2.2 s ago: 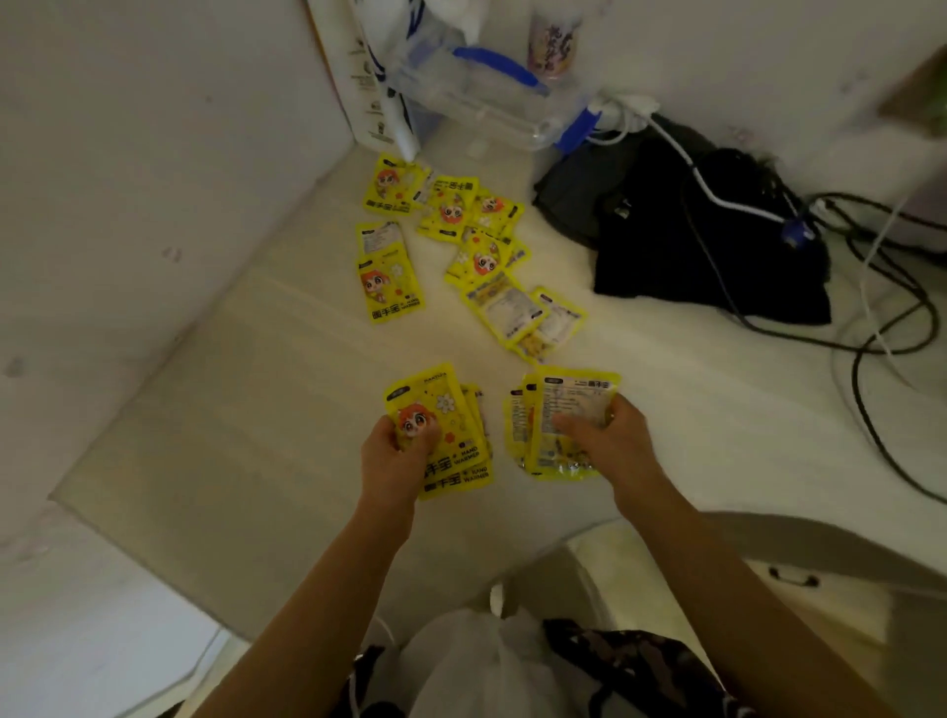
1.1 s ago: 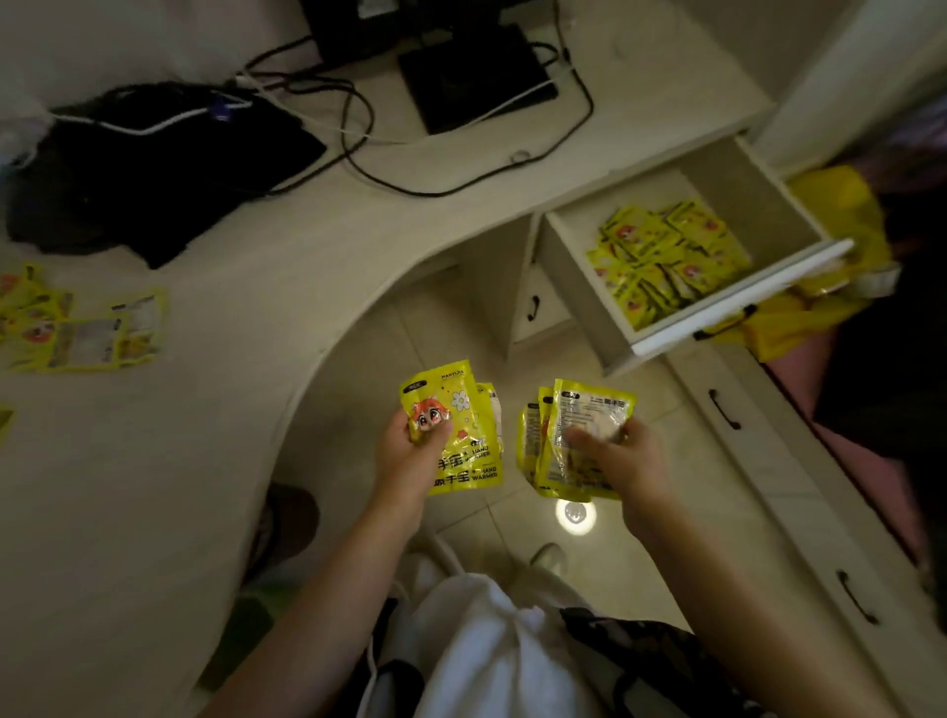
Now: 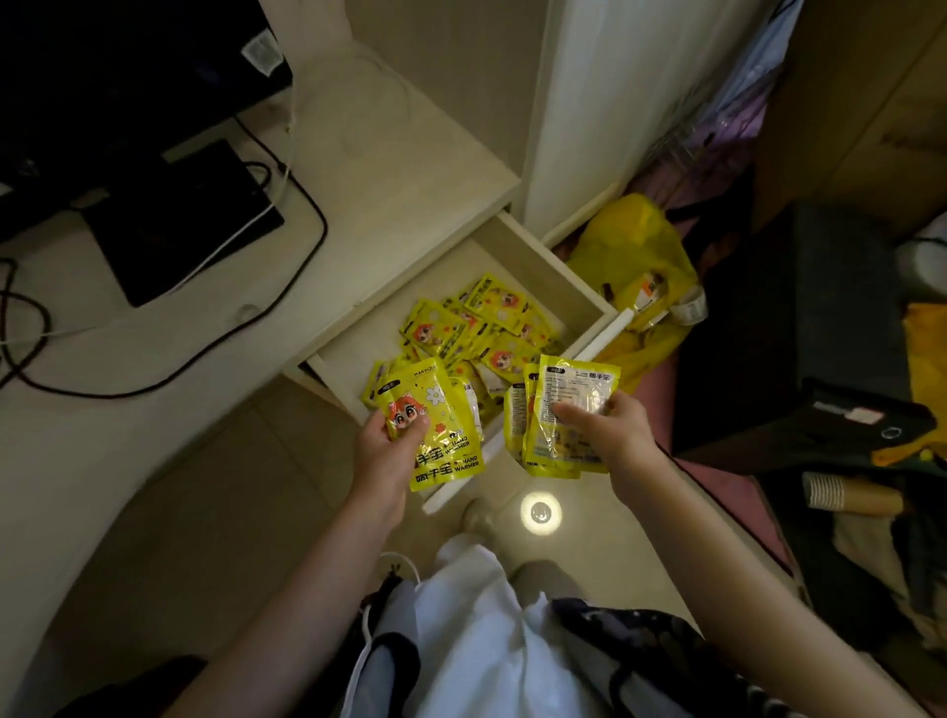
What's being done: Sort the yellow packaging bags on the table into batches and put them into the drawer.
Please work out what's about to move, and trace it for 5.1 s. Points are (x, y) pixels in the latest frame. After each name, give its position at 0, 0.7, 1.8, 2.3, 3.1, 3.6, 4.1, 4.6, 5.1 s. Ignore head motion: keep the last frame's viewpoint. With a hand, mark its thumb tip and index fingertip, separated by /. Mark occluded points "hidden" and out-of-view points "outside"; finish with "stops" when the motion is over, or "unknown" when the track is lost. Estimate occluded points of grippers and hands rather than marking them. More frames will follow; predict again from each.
stack of yellow packets, cartoon side up: (431, 422) (449, 361) (399, 355) (384, 355) (384, 355) (384, 355) hidden hidden hidden
stack of yellow packets, label side up: (564, 415) (544, 279) (472, 296) (475, 284) (475, 284) (475, 284) hidden hidden hidden
left hand: (428, 415)/(420, 403) (444, 342)/(434, 344) (403, 348)/(394, 354) (407, 367)/(393, 368) (417, 542)/(399, 535) outside outside outside outside
right hand: (551, 403)/(570, 390) (530, 275)/(537, 263) (470, 293)/(479, 290) (506, 281)/(511, 284) (454, 445)/(425, 434) (331, 681)/(315, 670) outside outside outside

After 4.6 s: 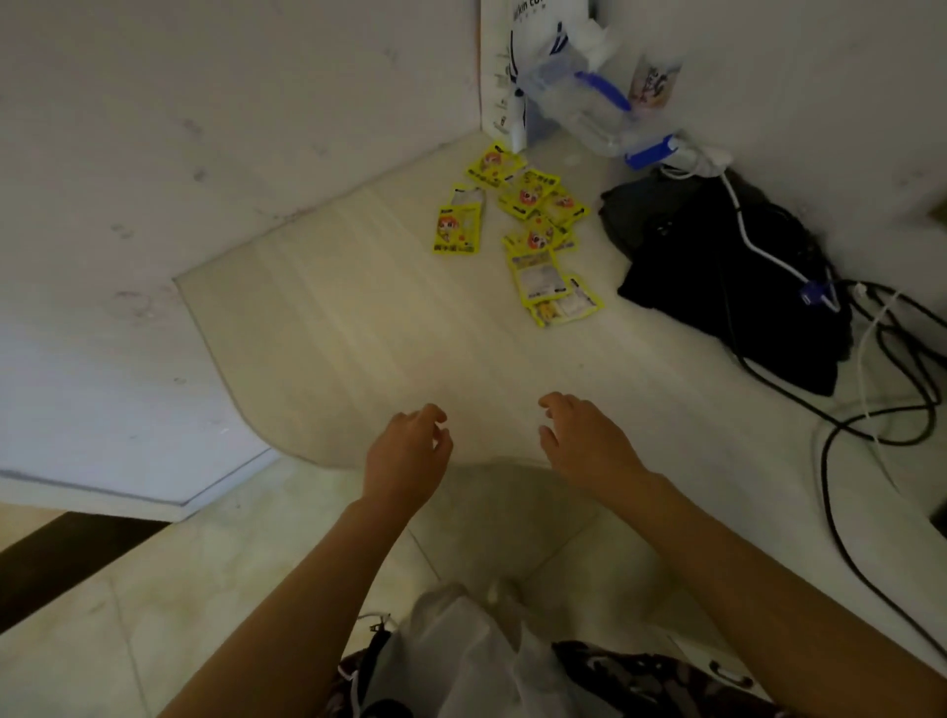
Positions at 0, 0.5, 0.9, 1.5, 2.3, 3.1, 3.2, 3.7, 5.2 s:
stack of yellow packets, cartoon side up: (457, 228) (457, 228) (457, 228) (460, 224) (436, 226) (465, 212) (467, 212) (476, 228) (487, 157)
stack of yellow packets, label side up: (537, 275) (537, 275) (537, 275) (531, 276) (540, 254) (547, 300) (546, 300) (549, 305) (542, 236)
left hand: (446, 422)/(445, 410) (423, 303)/(426, 296) (432, 254)/(434, 250) (463, 226)/(433, 224) (438, 229)/(427, 227) (467, 208)/(441, 199) (471, 210)/(444, 197) (486, 228)/(463, 224) (493, 160)/(489, 160)
right hand: (542, 421)/(541, 397) (526, 296)/(532, 291) (533, 256)/(538, 253) (526, 270)/(560, 260) (532, 249)/(552, 246) (549, 295)/(554, 275) (550, 294)/(552, 273) (546, 303)/(556, 283) (528, 224)/(542, 231)

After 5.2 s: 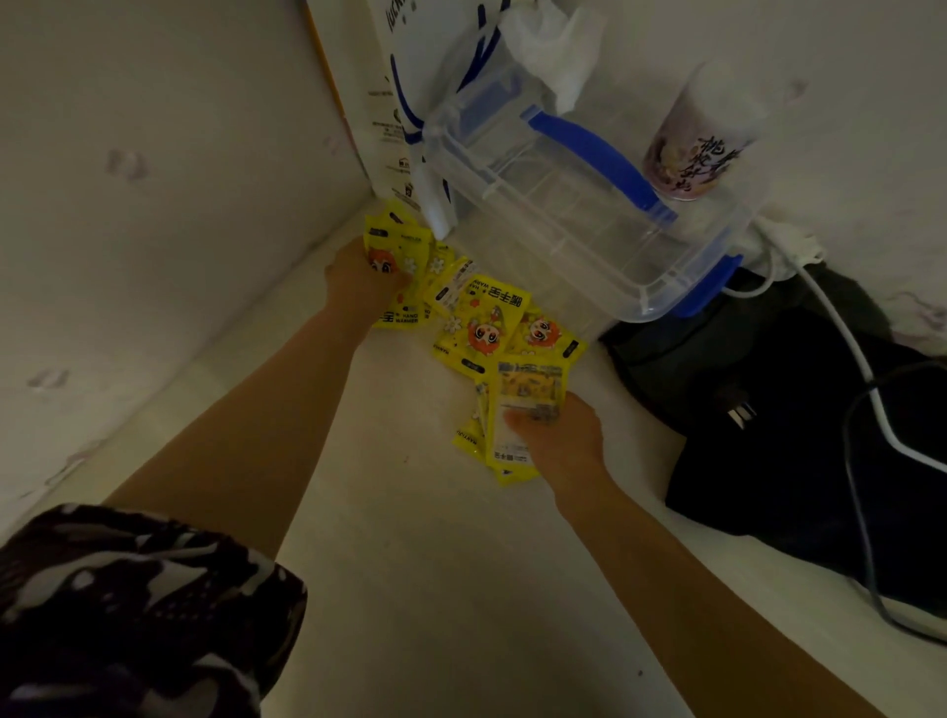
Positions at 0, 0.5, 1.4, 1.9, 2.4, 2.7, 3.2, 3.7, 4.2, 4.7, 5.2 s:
stack of yellow packets, cartoon side up: (397, 269) (380, 296) (357, 473) (409, 625) outside outside outside outside outside outside outside
stack of yellow packets, label side up: (522, 415) (487, 414) (545, 482) (635, 603) outside outside outside outside outside outside outside
left hand: (410, 281)/(401, 268) (395, 299)/(379, 283) (368, 471)/(347, 455) (423, 617)/(404, 602) outside outside outside outside outside outside outside
right hand: (497, 409)/(519, 399) (481, 421)/(516, 399) (538, 486)/(559, 447) (625, 605)/(644, 557) outside outside outside outside outside outside outside

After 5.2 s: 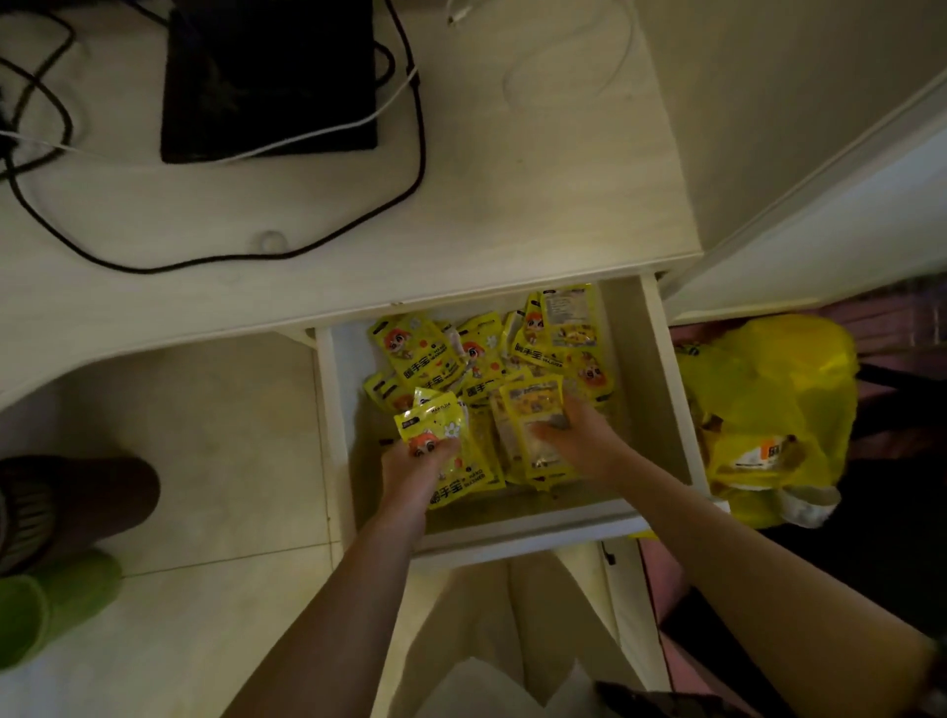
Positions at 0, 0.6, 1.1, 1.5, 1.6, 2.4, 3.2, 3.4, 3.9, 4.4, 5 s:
left hand: (458, 439)/(449, 433) (424, 476)/(414, 459) (373, 545)/(375, 523) (248, 702)/(256, 674) outside outside outside outside outside outside outside
right hand: (529, 425)/(531, 399) (595, 433)/(591, 427) (554, 467)/(542, 446) (359, 579)/(354, 549) (295, 620)/(297, 590) outside outside outside outside outside outside

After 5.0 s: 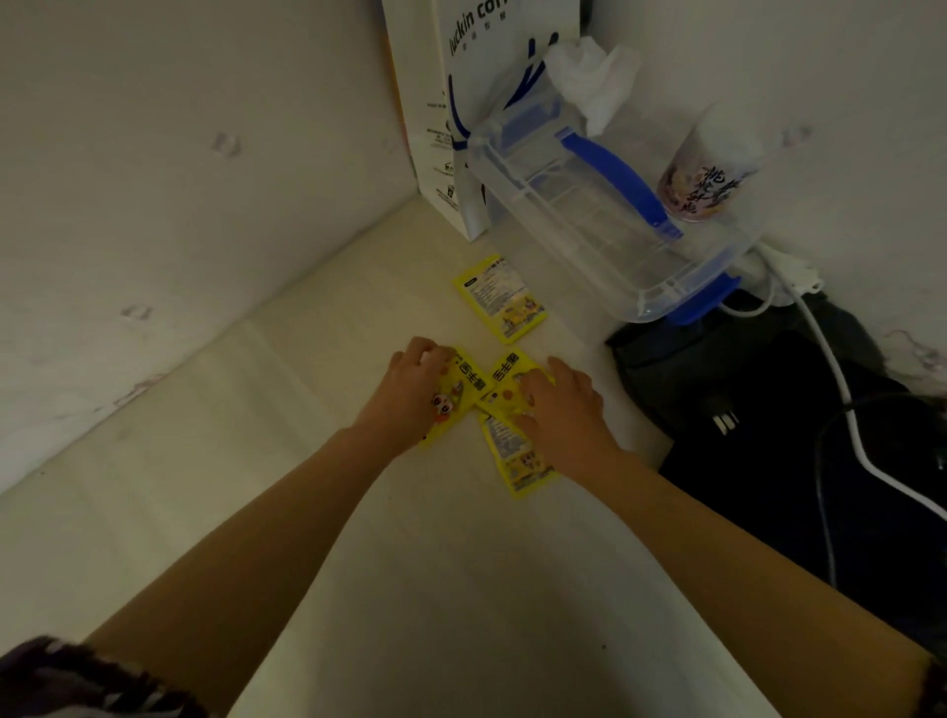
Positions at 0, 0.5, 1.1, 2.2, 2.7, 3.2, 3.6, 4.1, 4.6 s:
pair of yellow packets: (451, 392) (466, 340) (507, 332) (443, 551) (444, 698) outside outside outside outside
pair of yellow packets: (515, 385) (552, 387) (508, 430) (580, 553) outside outside outside outside outside
left hand: (420, 398)/(448, 346) (449, 340)/(456, 312) (491, 318)/(502, 291) (440, 543)/(435, 534) (442, 688)/(431, 680) outside outside outside outside
right hand: (521, 415)/(526, 388) (551, 401)/(568, 368) (517, 426)/(533, 394) (577, 556)/(604, 533) outside outside outside outside outside

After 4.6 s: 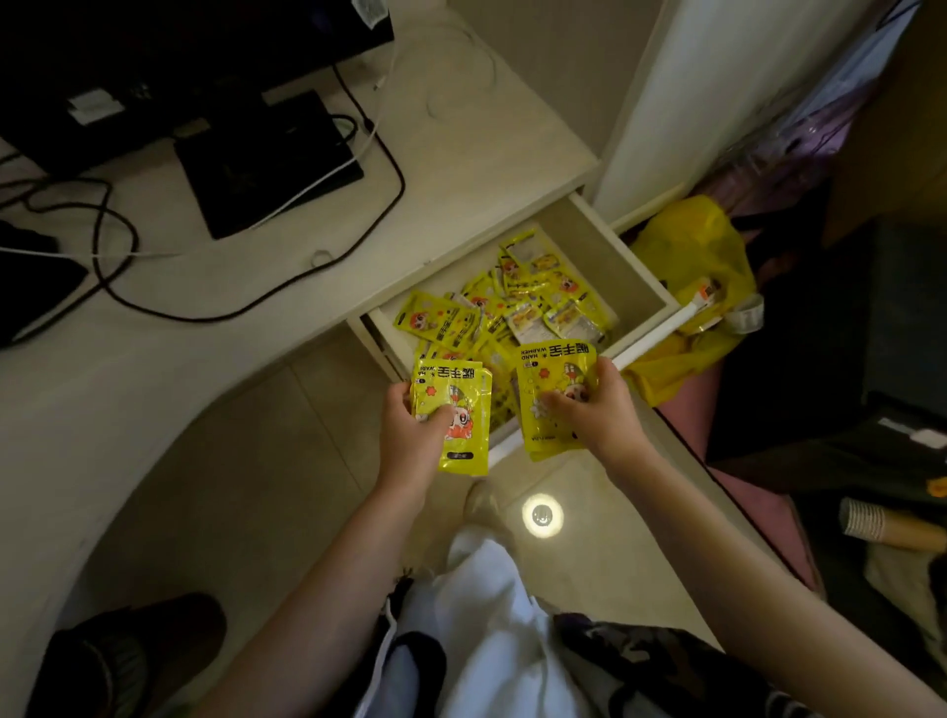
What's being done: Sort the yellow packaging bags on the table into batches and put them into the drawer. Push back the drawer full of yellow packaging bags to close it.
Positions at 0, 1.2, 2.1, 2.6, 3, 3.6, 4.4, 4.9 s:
pair of yellow packets: (453, 416) (479, 340) (456, 305) (456, 305) (456, 305) (456, 305) (456, 305) hidden
pair of yellow packets: (555, 397) (520, 300) (494, 278) (494, 278) (494, 278) (494, 278) (494, 278) hidden
white drawer with black handle: (521, 318) (521, 318) (521, 318) (521, 318) (522, 321) (518, 324) (499, 303) (486, 294)
left hand: (453, 406)/(432, 389) (482, 320)/(455, 321) (467, 368)/(458, 360) (516, 442)/(517, 431) (521, 452)/(513, 460) (520, 434)/(511, 434) (472, 366)/(464, 371) (434, 318)/(431, 325)
right hand: (543, 391)/(569, 374) (522, 285)/(528, 269) (581, 273)/(568, 265) (638, 335)/(632, 334) (662, 341)/(661, 349) (649, 342)/(642, 344) (597, 285)/(595, 286) (559, 242)/(557, 246)

